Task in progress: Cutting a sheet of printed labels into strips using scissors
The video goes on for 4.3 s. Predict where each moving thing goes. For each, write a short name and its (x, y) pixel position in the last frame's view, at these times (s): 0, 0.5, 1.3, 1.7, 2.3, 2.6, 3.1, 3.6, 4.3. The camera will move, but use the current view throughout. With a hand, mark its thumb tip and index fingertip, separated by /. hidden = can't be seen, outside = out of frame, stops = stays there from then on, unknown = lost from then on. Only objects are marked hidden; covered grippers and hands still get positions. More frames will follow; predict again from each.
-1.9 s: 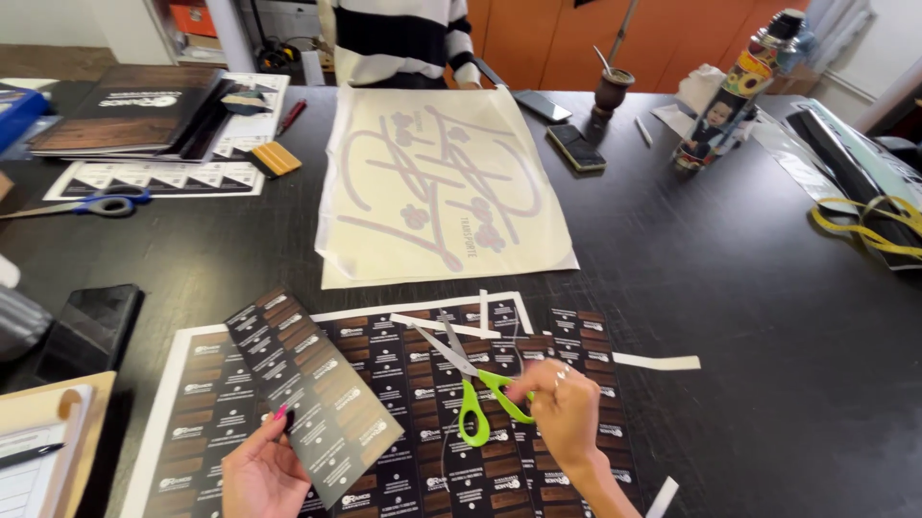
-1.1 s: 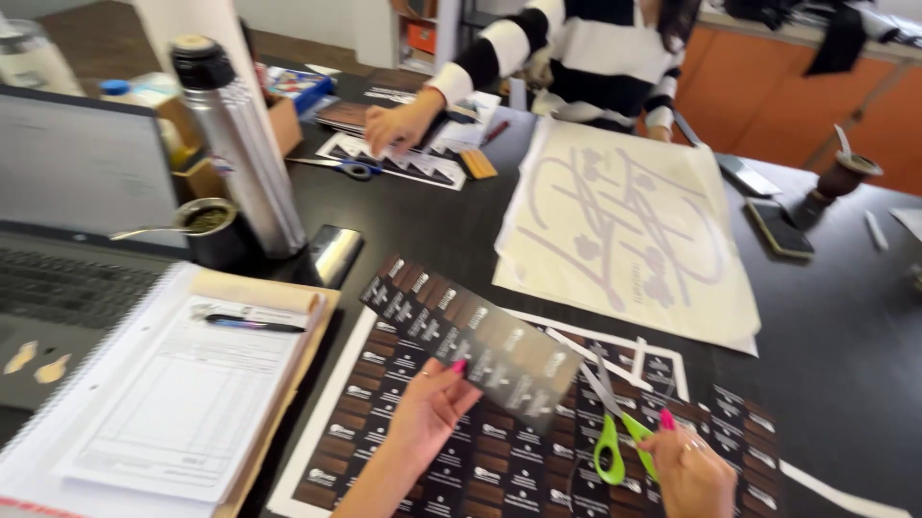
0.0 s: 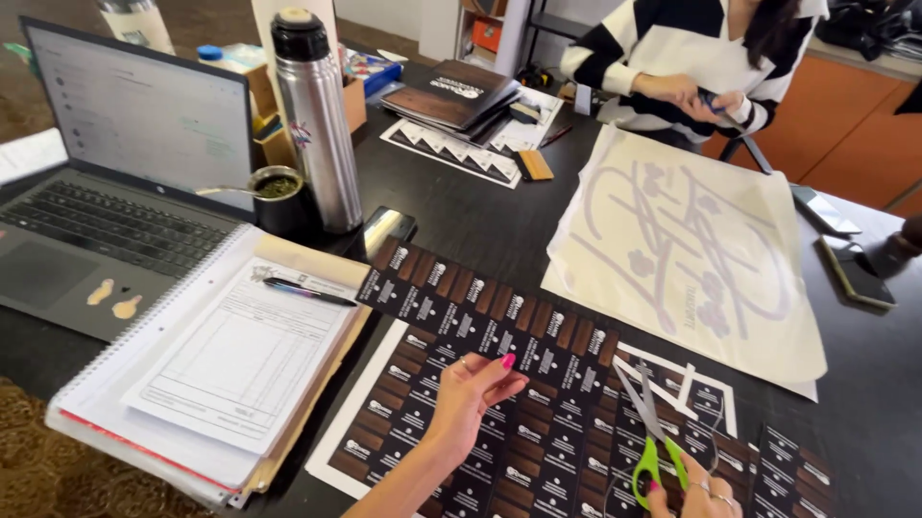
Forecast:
green-handled scissors: (655, 435) (681, 474) (751, 429) (685, 413) (570, 463) (568, 459) stops
strip of black and brown printed labels: (487, 317) (491, 321) (535, 348) (474, 350) (459, 352) stops
left hand: (510, 366)/(508, 365) (511, 366)/(507, 370) (557, 419)/(541, 440) (550, 380)/(552, 400) (540, 374)/(555, 390) (537, 379)/(553, 400) (540, 379)/(530, 422) (539, 379)/(532, 420) (541, 382)/(504, 419)
right hand: (655, 487)/(683, 457) outside/(710, 461) (675, 439)/(708, 422) (646, 424)/(643, 416) (539, 501)/(543, 468) (537, 496)/(542, 466) (535, 495)/(541, 466) stops

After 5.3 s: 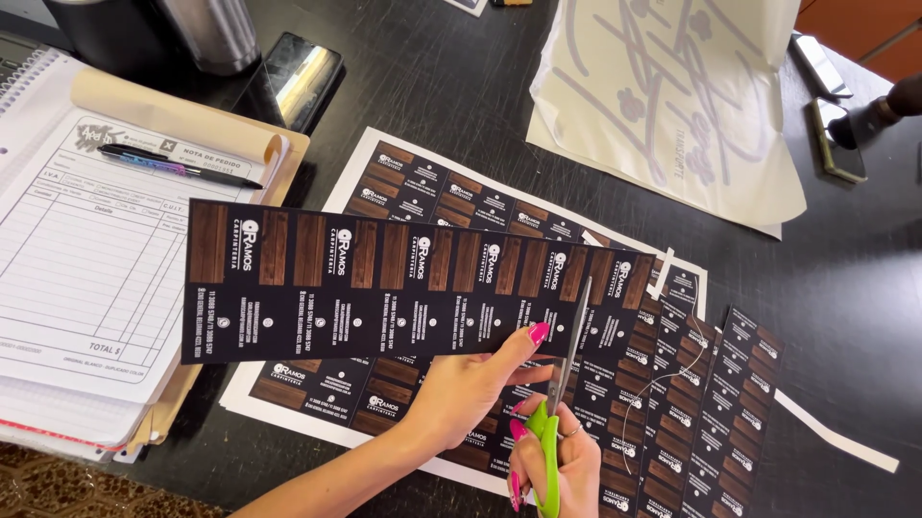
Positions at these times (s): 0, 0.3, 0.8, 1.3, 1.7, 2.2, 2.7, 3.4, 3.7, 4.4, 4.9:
green-handled scissors: (553, 399) (554, 400) (569, 394) (569, 396) (568, 396) (567, 399) (566, 398) (686, 390) (672, 388) (555, 410) (558, 403)
strip of black and brown printed labels: (418, 289) (418, 291) (438, 304) (440, 307) (441, 307) (441, 310) (423, 306) (469, 358) (468, 299) stops
left hand: (543, 333)/(502, 391) (544, 334)/(493, 393) (556, 359)/(498, 410) (554, 359)/(552, 406) (556, 360)/(554, 406) (555, 362)/(539, 413) (559, 362)/(555, 412) (601, 416)/(584, 399) (547, 332)/(543, 357) (545, 333)/(548, 370) (544, 335)/(546, 380)
right hand: (519, 433)/(517, 415) (518, 432)/(517, 416) (526, 430)/(522, 410) (527, 426)/(524, 407) (529, 426)/(524, 405) (529, 426)/(521, 404) (526, 425)/(513, 406) (613, 403)/(646, 375) (621, 406)/(622, 374) (556, 401)/(539, 403) (518, 444)/(523, 404)

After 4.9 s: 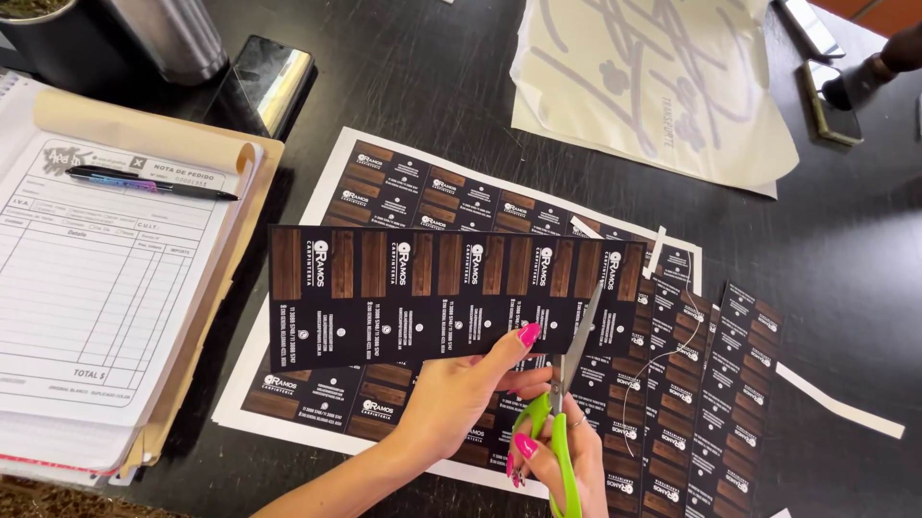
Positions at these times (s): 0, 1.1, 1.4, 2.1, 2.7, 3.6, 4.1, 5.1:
strip of black and brown printed labels: (457, 295) (458, 298) (458, 299) (464, 301) (464, 301) (478, 312) (483, 316) (487, 320)
left hand: (533, 332)/(540, 377) (535, 336)/(542, 391) (537, 338)/(532, 398) (539, 342)/(488, 399) (536, 341)/(515, 398) (552, 362)/(555, 408) (554, 370)/(559, 406) (558, 369)/(533, 409)
right hand: (520, 441)/(523, 400) (520, 438)/(523, 403) (518, 433)/(519, 403) (518, 431)/(519, 410) (523, 437)/(518, 415) (526, 438)/(517, 404) (533, 427)/(525, 418) (532, 430)/(520, 411)

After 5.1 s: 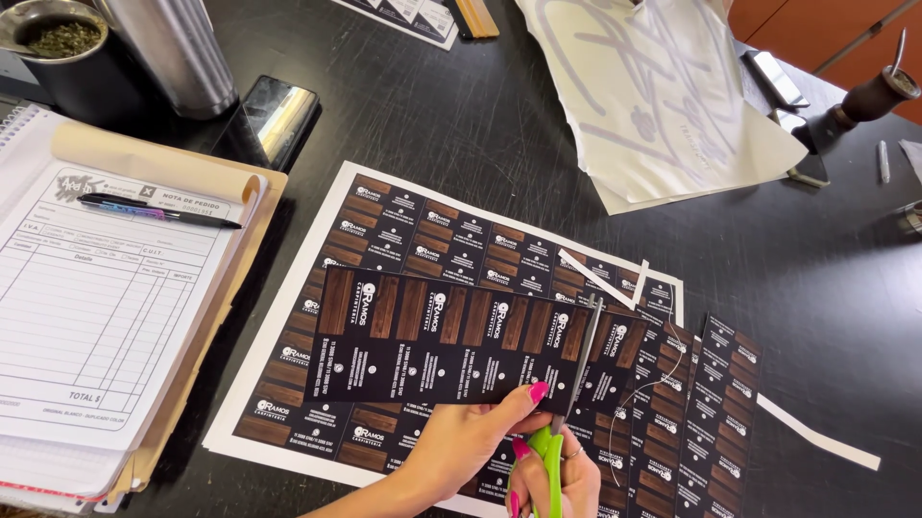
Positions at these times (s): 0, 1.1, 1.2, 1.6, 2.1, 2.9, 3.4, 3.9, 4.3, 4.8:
green-handled scissors: (558, 423) (554, 419) (577, 414) (688, 408) (535, 426) (541, 423) stops
strip of black and brown printed labels: (475, 342) (453, 335) (448, 335) (522, 357) (468, 305) (493, 317) stops
left hand: (542, 390)/(519, 429) (543, 386)/(546, 416) (541, 383)/(512, 433) (559, 407)/(492, 448) (494, 343)/(518, 363) (506, 353)/(534, 373) (505, 355)/(534, 374) (507, 352)/(536, 374) (506, 356)/(533, 380) (511, 353)/(524, 390)
right hand: (519, 452)/(507, 434) (520, 443)/(511, 424) (530, 447)/(532, 416) (619, 411)/(651, 392) (526, 423)/(494, 431) (507, 461)/(503, 428) stops

